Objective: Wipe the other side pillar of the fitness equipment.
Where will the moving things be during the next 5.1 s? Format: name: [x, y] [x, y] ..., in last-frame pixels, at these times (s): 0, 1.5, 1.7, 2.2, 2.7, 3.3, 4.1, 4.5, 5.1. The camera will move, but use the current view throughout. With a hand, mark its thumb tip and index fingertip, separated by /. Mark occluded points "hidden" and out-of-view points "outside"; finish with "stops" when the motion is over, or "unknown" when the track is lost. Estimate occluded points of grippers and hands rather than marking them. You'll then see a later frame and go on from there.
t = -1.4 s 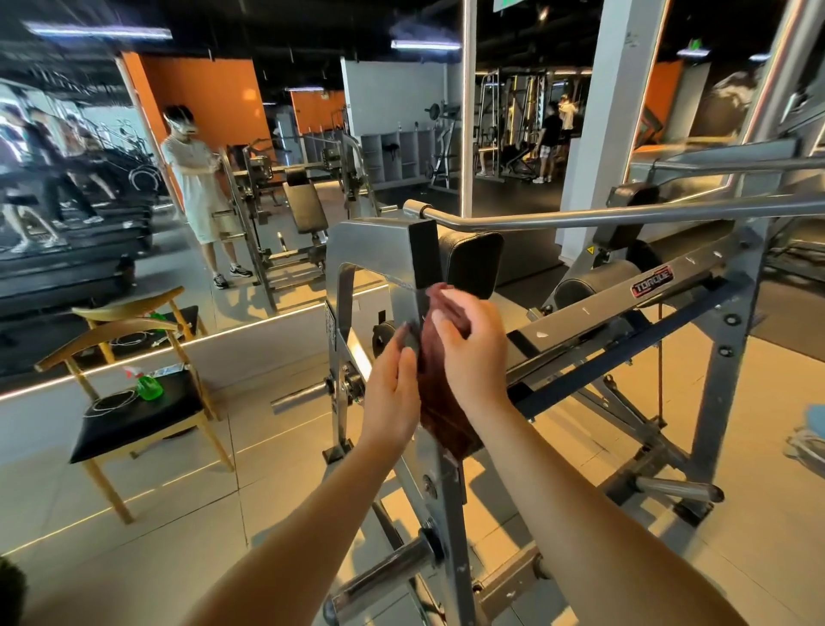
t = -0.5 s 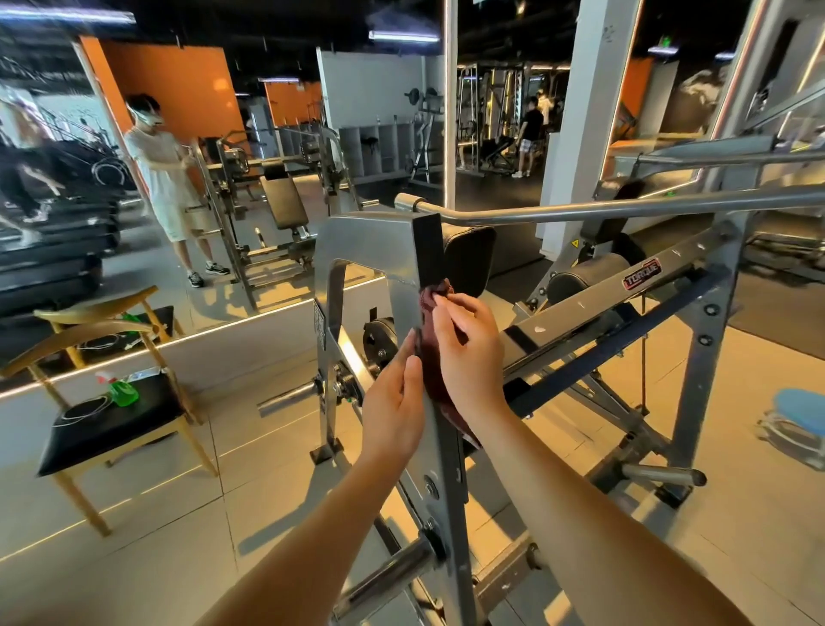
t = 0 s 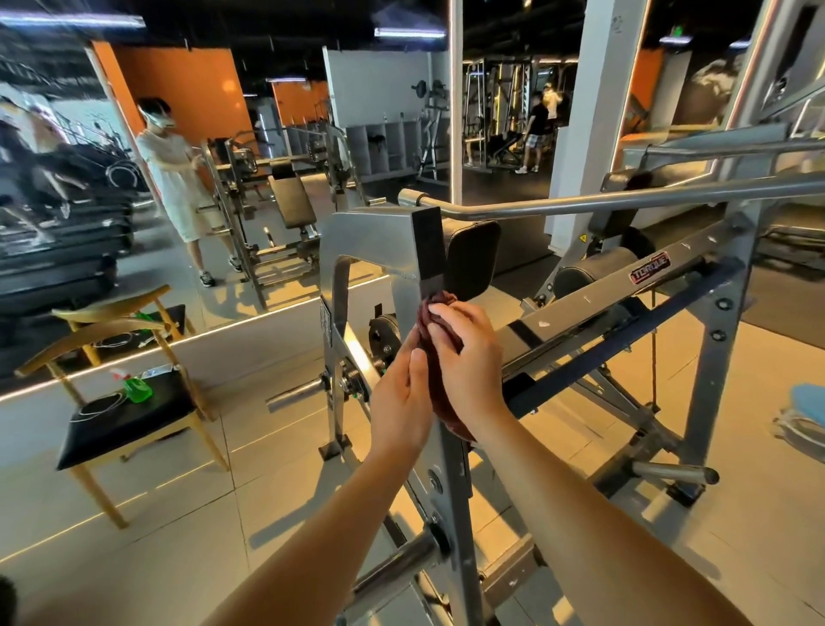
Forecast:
dark red cleaning cloth: [437, 361] [490, 446] [460, 433] [442, 440] [431, 429] [427, 486] [436, 454] [435, 453] [431, 487]
left hand: [417, 353]/[416, 327] [441, 451]/[455, 449] [429, 439]/[429, 419] [420, 438]/[424, 416] [414, 429]/[420, 408] [414, 462]/[409, 422] [434, 458]/[425, 416] [433, 461]/[419, 410] [421, 458]/[421, 437]
right hand: [438, 324]/[435, 308] [484, 409]/[481, 399] [461, 397]/[459, 387] [444, 408]/[442, 398] [436, 383]/[438, 374] [441, 439]/[430, 429] [457, 437]/[462, 420] [461, 440]/[465, 424] [450, 460]/[465, 436]

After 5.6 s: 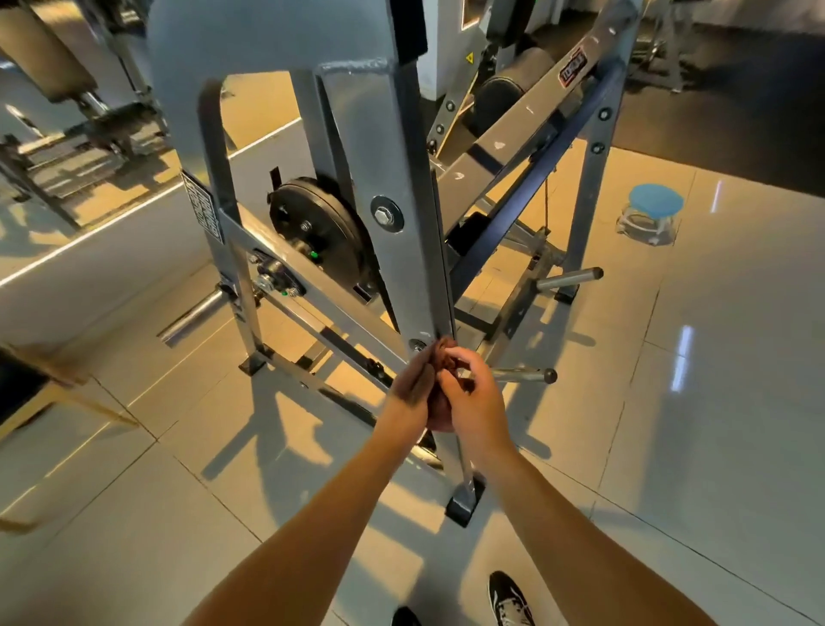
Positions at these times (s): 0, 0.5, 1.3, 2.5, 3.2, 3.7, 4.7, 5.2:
dark red cleaning cloth: [440, 387] [450, 361] [450, 336] [452, 372] [439, 345] [440, 342] [470, 369] [445, 370]
left hand: [425, 374]/[437, 357] [436, 358]/[425, 338] [453, 353]/[430, 340] [445, 375]/[430, 352] [432, 352]/[408, 324] [434, 348]/[408, 317] [461, 373]/[456, 347] [427, 399]/[429, 388]
right hand: [444, 369]/[442, 347] [458, 343]/[462, 329] [460, 316]/[463, 301] [465, 338]/[451, 319] [465, 336]/[452, 319] [465, 329]/[452, 316] [467, 362]/[458, 348] [451, 350]/[453, 334]

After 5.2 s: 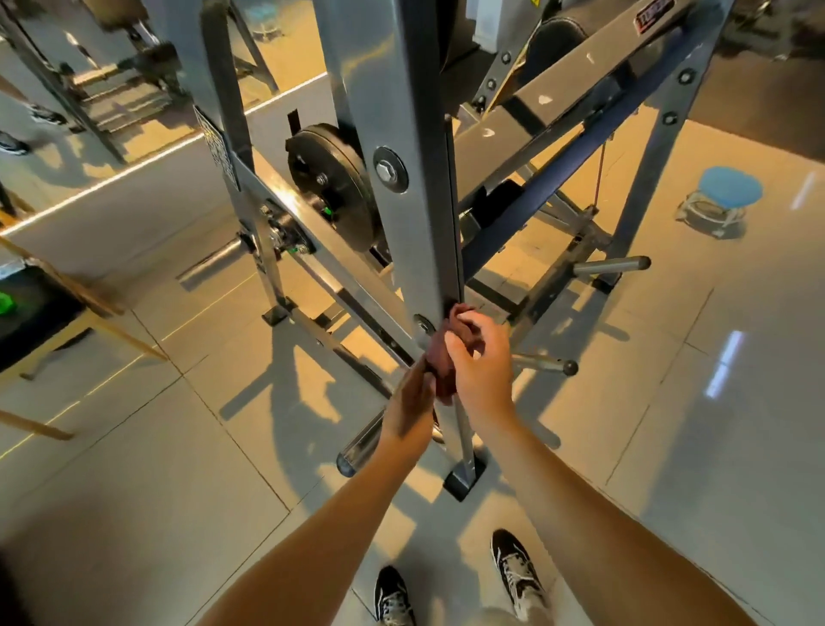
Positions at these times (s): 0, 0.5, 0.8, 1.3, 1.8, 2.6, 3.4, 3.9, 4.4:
dark red cleaning cloth: [446, 352] [449, 372] [458, 397] [470, 404] [466, 401] [461, 391] [467, 415] [467, 413] [469, 420]
left hand: [424, 380]/[429, 368] [438, 388]/[438, 365] [449, 391]/[447, 372] [451, 400]/[452, 385] [451, 414]/[468, 415] [451, 407]/[449, 393] [452, 414]/[445, 392] [449, 417]/[458, 407] [453, 422]/[456, 405]
right hand: [455, 332]/[460, 315] [458, 359]/[461, 346] [463, 383]/[461, 371] [469, 391]/[468, 384] [464, 399]/[462, 393] [462, 378]/[463, 372] [468, 403]/[467, 397] [470, 404]/[467, 398] [466, 412]/[465, 407]

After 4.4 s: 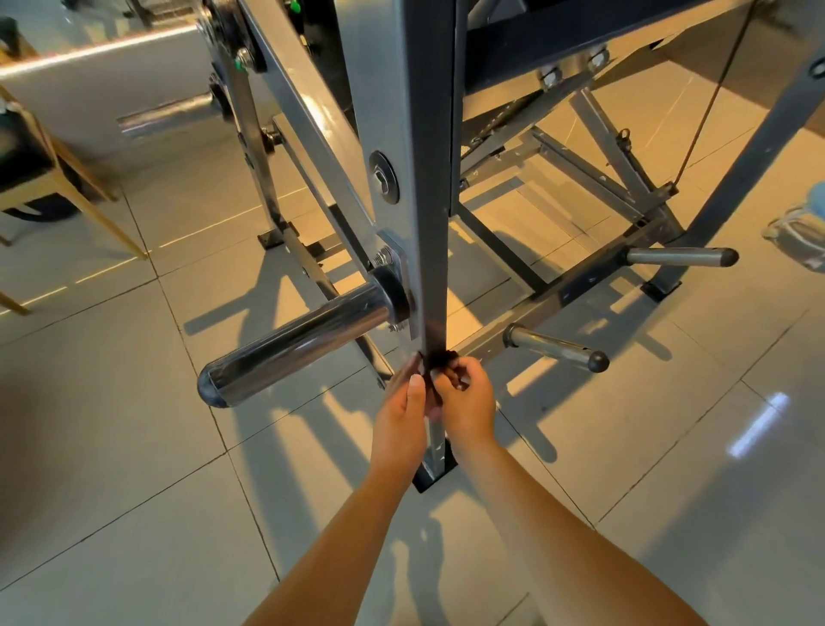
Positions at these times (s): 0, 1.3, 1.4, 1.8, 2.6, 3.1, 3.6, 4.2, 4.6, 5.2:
dark red cleaning cloth: [440, 382] [440, 418] [439, 422] [443, 414] [439, 427] [436, 428] [439, 411] [442, 436] [440, 436] [442, 443]
left hand: [415, 377]/[425, 355] [426, 431]/[443, 426] [425, 427]/[432, 408] [422, 419]/[424, 397] [420, 425]/[418, 399] [420, 425]/[419, 403] [423, 418]/[418, 394] [425, 435]/[428, 418] [427, 443]/[427, 424] [428, 444]/[429, 429]
right hand: [438, 370]/[439, 363] [439, 397]/[440, 385] [439, 401]/[440, 391] [454, 384]/[456, 374] [438, 404]/[439, 402] [433, 412]/[432, 410] [447, 388]/[448, 384] [443, 424]/[444, 422] [444, 417]/[446, 414] [440, 425]/[443, 422]

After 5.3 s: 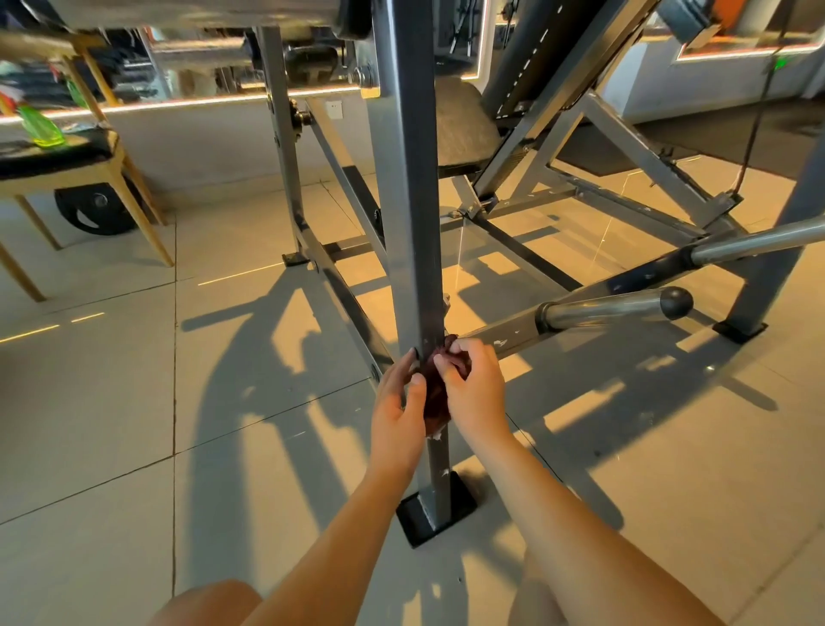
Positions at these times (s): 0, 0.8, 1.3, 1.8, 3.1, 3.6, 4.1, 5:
dark red cleaning cloth: [437, 382] [441, 325] [438, 355] [440, 433] [447, 497] [449, 500] [451, 506] [422, 492]
left hand: [422, 371]/[417, 344] [401, 369]/[412, 348] [408, 385]/[422, 369] [414, 439]/[428, 428] [423, 488]/[432, 473] [421, 494]/[430, 481] [431, 498]/[434, 486] [435, 499]/[427, 495]
right hand: [440, 355]/[445, 348] [431, 333]/[439, 326] [436, 361]/[444, 353] [439, 440]/[439, 435] [442, 499]/[447, 501] [446, 494]/[446, 490] [449, 490]/[450, 483] [454, 475]/[441, 477]

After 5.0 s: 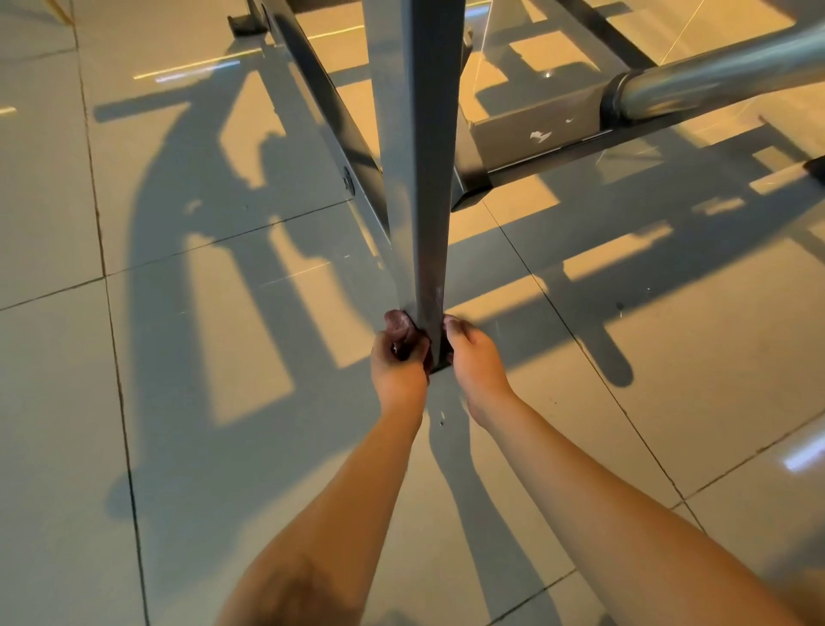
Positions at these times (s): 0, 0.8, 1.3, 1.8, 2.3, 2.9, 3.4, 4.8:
dark red cleaning cloth: [405, 336] [455, 342] [438, 330] [435, 324] [484, 344] [500, 346] [488, 379] [480, 370]
left hand: [420, 344]/[411, 339] [433, 343]/[452, 323] [416, 323]/[414, 300] [415, 330]/[419, 306] [464, 349]/[473, 354] [474, 343]/[471, 340] [461, 360]/[460, 362] [432, 372]/[441, 367]
right hand: [448, 318]/[431, 320] [467, 323]/[461, 300] [437, 321]/[436, 293] [436, 305]/[436, 282] [507, 328]/[494, 300] [542, 332]/[534, 299] [512, 354]/[508, 349] [491, 371]/[502, 359]

